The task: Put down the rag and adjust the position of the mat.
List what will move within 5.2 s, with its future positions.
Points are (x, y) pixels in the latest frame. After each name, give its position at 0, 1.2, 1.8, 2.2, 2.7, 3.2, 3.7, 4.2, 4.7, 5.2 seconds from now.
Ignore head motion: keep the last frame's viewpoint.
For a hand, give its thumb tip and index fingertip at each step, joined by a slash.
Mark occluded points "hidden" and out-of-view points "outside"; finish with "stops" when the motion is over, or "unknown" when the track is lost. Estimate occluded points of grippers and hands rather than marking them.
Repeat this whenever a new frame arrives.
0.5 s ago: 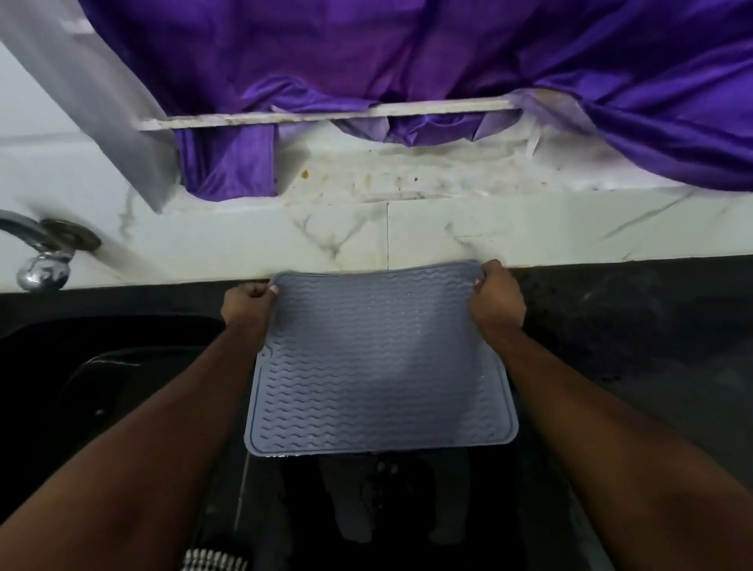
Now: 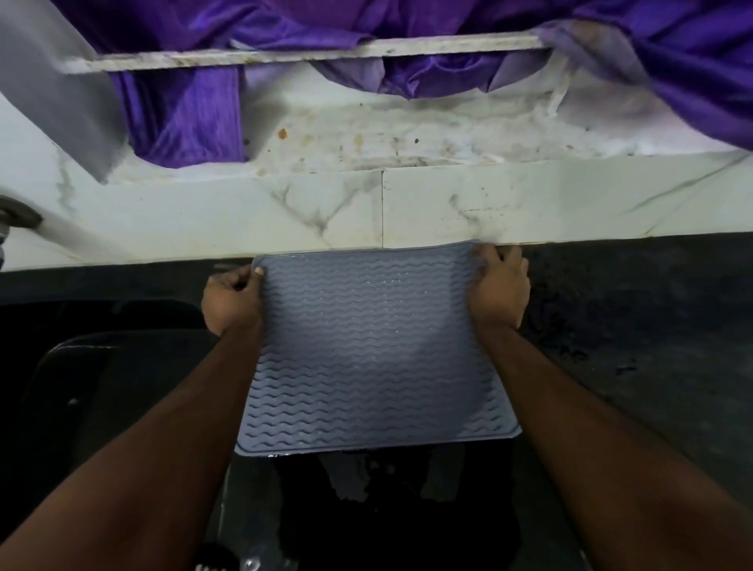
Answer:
grey ribbed silicone mat: (376, 345) (377, 355) (381, 361) (380, 351) (377, 352) stops
left hand: (260, 265)/(253, 268) (253, 419)/(225, 379) (275, 456)/(249, 396) (271, 437)/(245, 385) (271, 441)/(249, 393) (253, 447)/(246, 407) (242, 449)/(250, 417) (241, 461)/(245, 418) (237, 453)/(250, 427) (236, 467)/(234, 428)
right hand: (488, 272)/(479, 253) (340, 425)/(333, 385) (354, 449)/(352, 404) (353, 431)/(346, 386) (351, 432)/(341, 393) (353, 437)/(341, 394) (343, 466)/(302, 415) (338, 471)/(299, 414) (336, 468)/(301, 412) (320, 471)/(325, 420)

